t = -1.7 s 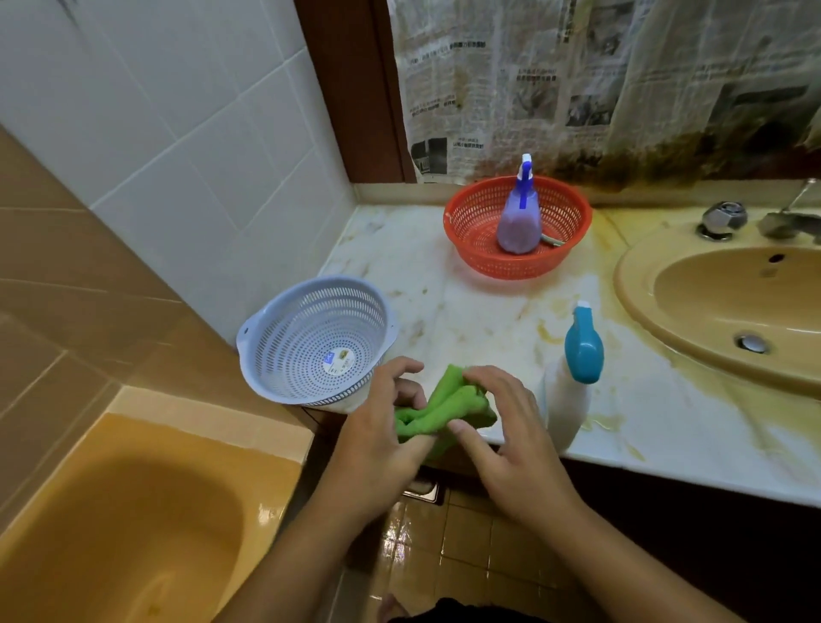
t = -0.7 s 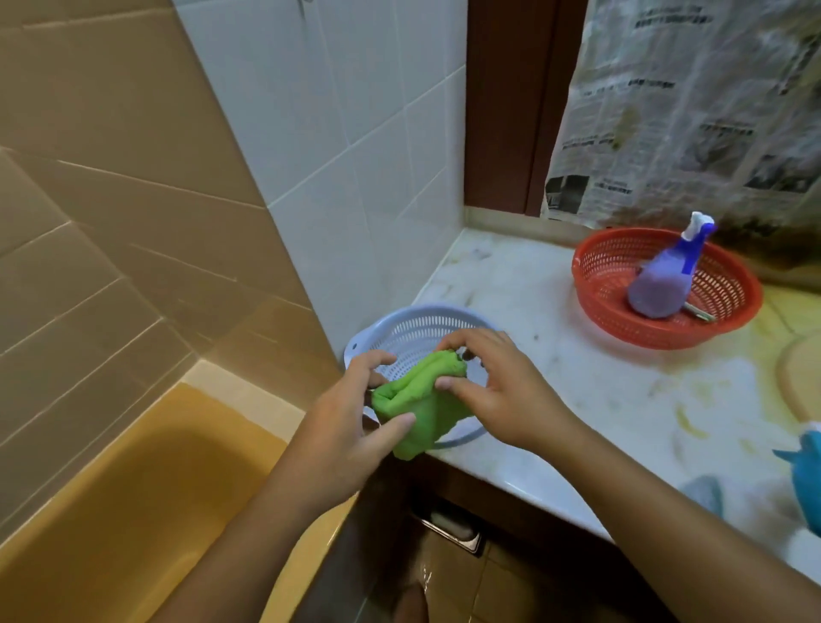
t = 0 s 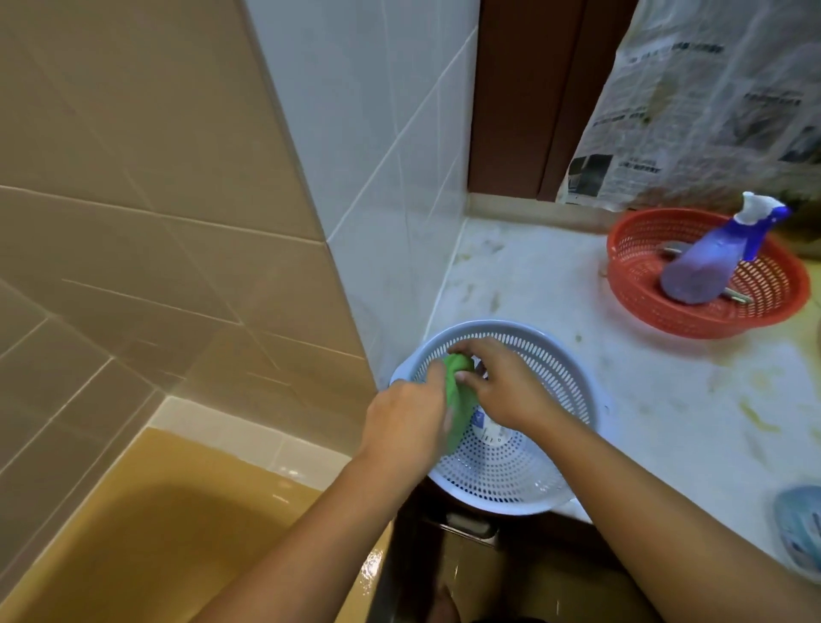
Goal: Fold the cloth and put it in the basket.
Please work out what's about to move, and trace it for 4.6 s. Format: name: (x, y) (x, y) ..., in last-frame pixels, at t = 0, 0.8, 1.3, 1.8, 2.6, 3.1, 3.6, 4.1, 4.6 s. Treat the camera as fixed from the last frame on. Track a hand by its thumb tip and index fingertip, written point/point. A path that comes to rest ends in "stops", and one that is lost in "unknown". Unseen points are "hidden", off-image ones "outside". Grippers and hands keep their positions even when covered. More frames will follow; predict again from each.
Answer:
green cloth: (457, 401) (458, 409) (460, 414) (439, 401) stops
white spray bottle with teal head: (803, 527) (803, 527) (803, 527) (803, 527) (803, 527) outside (762, 518) (733, 497) (597, 404)
left hand: (450, 402)/(440, 361) (441, 396)/(428, 388) (445, 385)/(443, 370) (546, 398)/(560, 361) outside outside outside outside (708, 478)/(658, 401)
right hand: (458, 375)/(450, 352) (448, 368)/(446, 362) (456, 373)/(455, 353) (574, 414)/(572, 377) outside outside outside outside (718, 459)/(706, 407)

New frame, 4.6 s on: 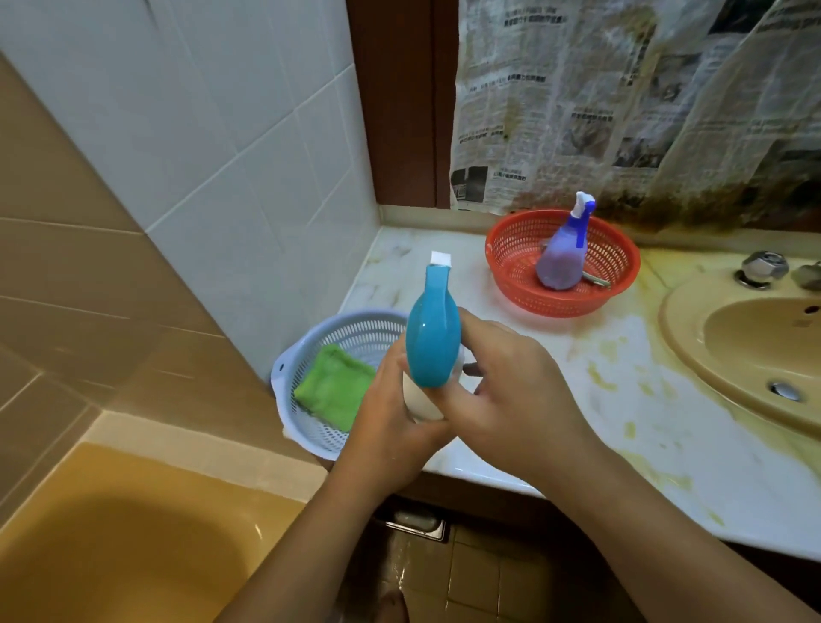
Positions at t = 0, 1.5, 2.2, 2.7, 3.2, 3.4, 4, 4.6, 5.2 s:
green cloth: (333, 387) (357, 396) (364, 397) (357, 391) stops
white spray bottle with teal head: (431, 366) (347, 368) stops
left hand: (466, 402)/(444, 350) (320, 379)/(331, 328) (333, 388)/(333, 326) (336, 370)/(327, 308) (323, 364)/(333, 318) (318, 365)/(328, 316) (337, 361)/(335, 359) (345, 369)/(334, 335) (357, 355)/(333, 327)
right hand: (418, 369)/(416, 335) (347, 357)/(356, 350) (345, 360)/(351, 357) (345, 360)/(350, 352) (346, 360)/(356, 353) (346, 359)/(355, 354) (346, 362)/(354, 356) (346, 362)/(355, 355) (346, 360)/(361, 347)

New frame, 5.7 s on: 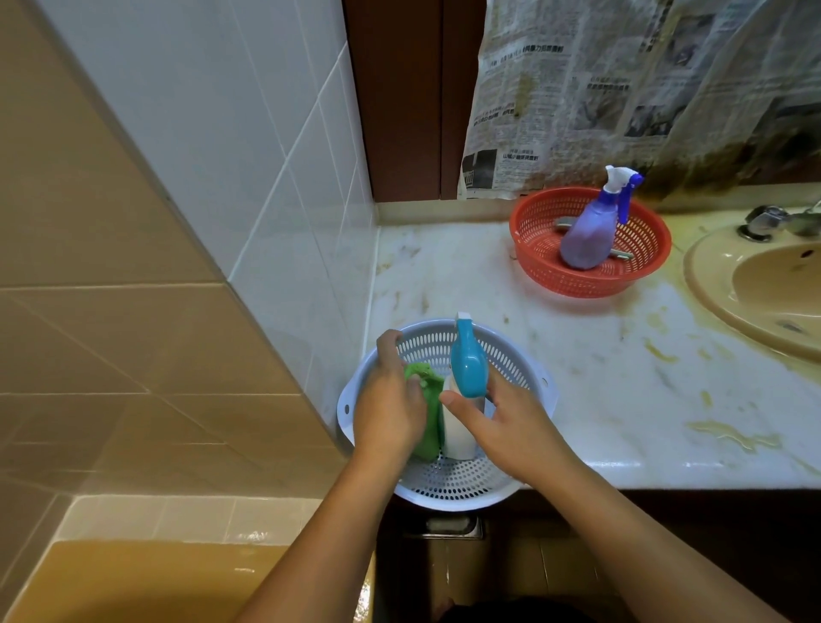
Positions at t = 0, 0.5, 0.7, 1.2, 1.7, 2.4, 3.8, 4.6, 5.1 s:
green cloth: (427, 414) (427, 416) (427, 419) (422, 420) (420, 426) (422, 419) (410, 227) stops
white spray bottle with teal head: (463, 402) (460, 402) (459, 401) (460, 401) (461, 401) (461, 399) (446, 217) stops
light blue plastic basket: (446, 414) (446, 414) (446, 414) (446, 414) (446, 414) (446, 414) (459, 405) (443, 300) (438, 252)
left hand: (407, 374)/(397, 333) (417, 375)/(414, 339) (433, 372)/(411, 341) (427, 381)/(397, 350) (413, 374)/(407, 337) (411, 372)/(401, 343) (428, 454)/(418, 431) (415, 342)/(412, 330) (413, 288)/(412, 286)
right hand: (446, 393)/(450, 370) (445, 395)/(450, 367) (445, 394)/(450, 365) (444, 393)/(450, 361) (444, 394)/(450, 368) (444, 392)/(450, 365) (516, 461)/(512, 458) (495, 338)/(491, 344) (483, 284)/(481, 293)

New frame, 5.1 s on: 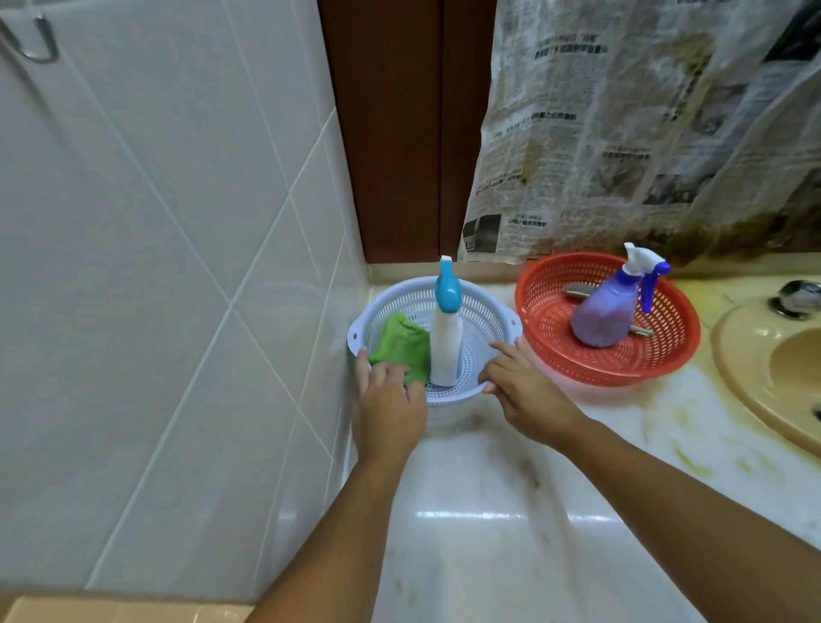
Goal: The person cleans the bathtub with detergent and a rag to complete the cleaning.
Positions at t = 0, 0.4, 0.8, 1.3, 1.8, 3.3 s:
light blue plastic basket: (435, 339) (433, 316) (433, 302) stops
left hand: (405, 385)/(405, 374) (405, 349)/(410, 353) (412, 339)/(415, 349) (426, 346)/(417, 349) (432, 343)/(419, 349) (419, 344)/(418, 349)
right hand: (486, 381)/(484, 386) (482, 355)/(478, 356) (478, 335)/(473, 339) (479, 336)/(476, 338) (481, 336)/(472, 331) (466, 340)/(461, 342)

